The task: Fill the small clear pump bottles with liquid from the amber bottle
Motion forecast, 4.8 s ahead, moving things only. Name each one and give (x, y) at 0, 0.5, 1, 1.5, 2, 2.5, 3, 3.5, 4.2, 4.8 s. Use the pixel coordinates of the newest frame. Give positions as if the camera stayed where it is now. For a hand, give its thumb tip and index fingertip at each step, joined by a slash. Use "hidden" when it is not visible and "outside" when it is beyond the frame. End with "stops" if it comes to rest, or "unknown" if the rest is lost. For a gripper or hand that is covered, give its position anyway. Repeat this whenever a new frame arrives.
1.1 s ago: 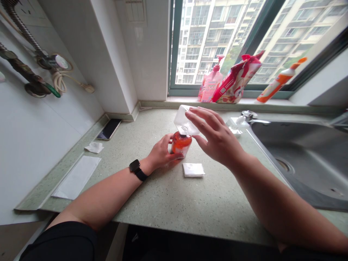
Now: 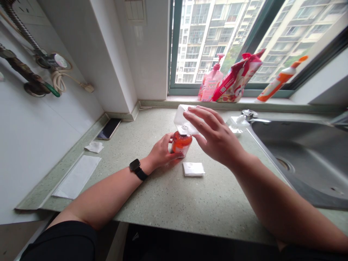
amber bottle: (182, 144) (182, 144) (182, 143) (182, 143) (182, 143) (181, 143) (182, 143) (182, 143) (178, 140) (165, 132)
small clear square bottle: (185, 119) (185, 119) (188, 119) (189, 118) (191, 118) (188, 119) (185, 120) (189, 119) (202, 115) (199, 138)
left hand: (185, 156)/(178, 135) (185, 156)/(178, 135) (185, 156)/(178, 135) (185, 156)/(178, 135) (185, 156)/(179, 135) (185, 156)/(178, 135) (185, 156)/(179, 135) (184, 156)/(178, 135) (182, 152)/(175, 132) (171, 140)/(160, 127)
right hand: (197, 131)/(184, 113) (197, 131)/(186, 111) (197, 132)/(191, 106) (198, 131)/(192, 106) (198, 131)/(194, 106) (197, 132)/(192, 107) (197, 131)/(187, 110) (197, 132)/(194, 104) (201, 128)/(209, 103) (198, 142)/(199, 134)

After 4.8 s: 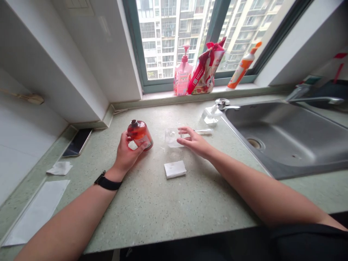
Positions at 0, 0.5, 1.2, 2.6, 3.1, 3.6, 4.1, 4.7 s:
small clear square bottle: (173, 138) (173, 140) (174, 141) (170, 142) (173, 144) (172, 144) (172, 153) (168, 144)
white pump head with tube: (204, 132) (204, 132) (204, 132) (196, 131) (186, 139) (182, 142) (181, 147) (182, 145)
left hand: (148, 143)/(135, 132) (148, 144)/(137, 132) (143, 149)/(135, 135) (176, 148)/(167, 128) (181, 153)/(175, 132) (181, 154)/(177, 132) (175, 154)/(177, 132) (176, 155)/(177, 131)
right hand: (175, 141)/(177, 131) (175, 143)/(177, 139) (207, 127)/(206, 124) (192, 135)/(193, 130) (183, 144)/(182, 138) (186, 142)/(181, 144) (185, 149)/(178, 150) (180, 149)/(179, 143)

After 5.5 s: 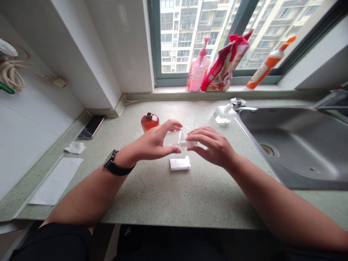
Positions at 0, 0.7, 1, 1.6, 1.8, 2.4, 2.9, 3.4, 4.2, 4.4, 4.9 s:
small clear square bottle: (174, 140) (180, 139) (178, 139) (179, 133) (181, 134) (180, 131) (112, 112) (111, 115) (110, 120) stops
white pump head with tube: (189, 144) (190, 141) (191, 139) (189, 125) (191, 128) (189, 119) (106, 102) (106, 107) (106, 114) stops
left hand: (183, 153)/(186, 130) (182, 152)/(192, 131) (185, 150)/(189, 125) (187, 141)/(177, 117) (188, 143)/(179, 118) (183, 136)/(174, 112) (113, 112)/(102, 102) unknown
right hand: (187, 148)/(185, 143) (187, 142)/(191, 142) (198, 135)/(187, 135) (217, 115)/(204, 132) (215, 115)/(192, 129) (219, 114)/(202, 130) (211, 116)/(201, 126) (204, 120)/(197, 129) (219, 116)/(220, 113) (227, 115)/(237, 109) (219, 116)/(232, 110)

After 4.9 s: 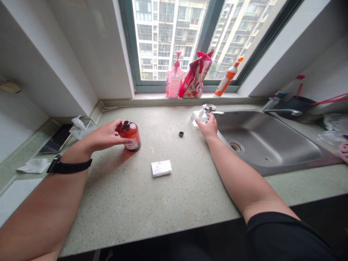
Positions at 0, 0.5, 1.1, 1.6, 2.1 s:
amber bottle: (129, 136) (118, 129) (117, 136) stops
small clear pump bottle: (198, 118) (194, 117) (167, 128) (147, 144) (153, 144)
left hand: (135, 141)/(130, 128) (126, 133)/(118, 120) (122, 139)/(116, 123) (161, 156)/(157, 134) (166, 154)/(157, 138)
right hand: (195, 120)/(205, 115) (196, 118)/(202, 112) (178, 131)/(182, 121) (164, 151)/(164, 133) (165, 152)/(164, 132)

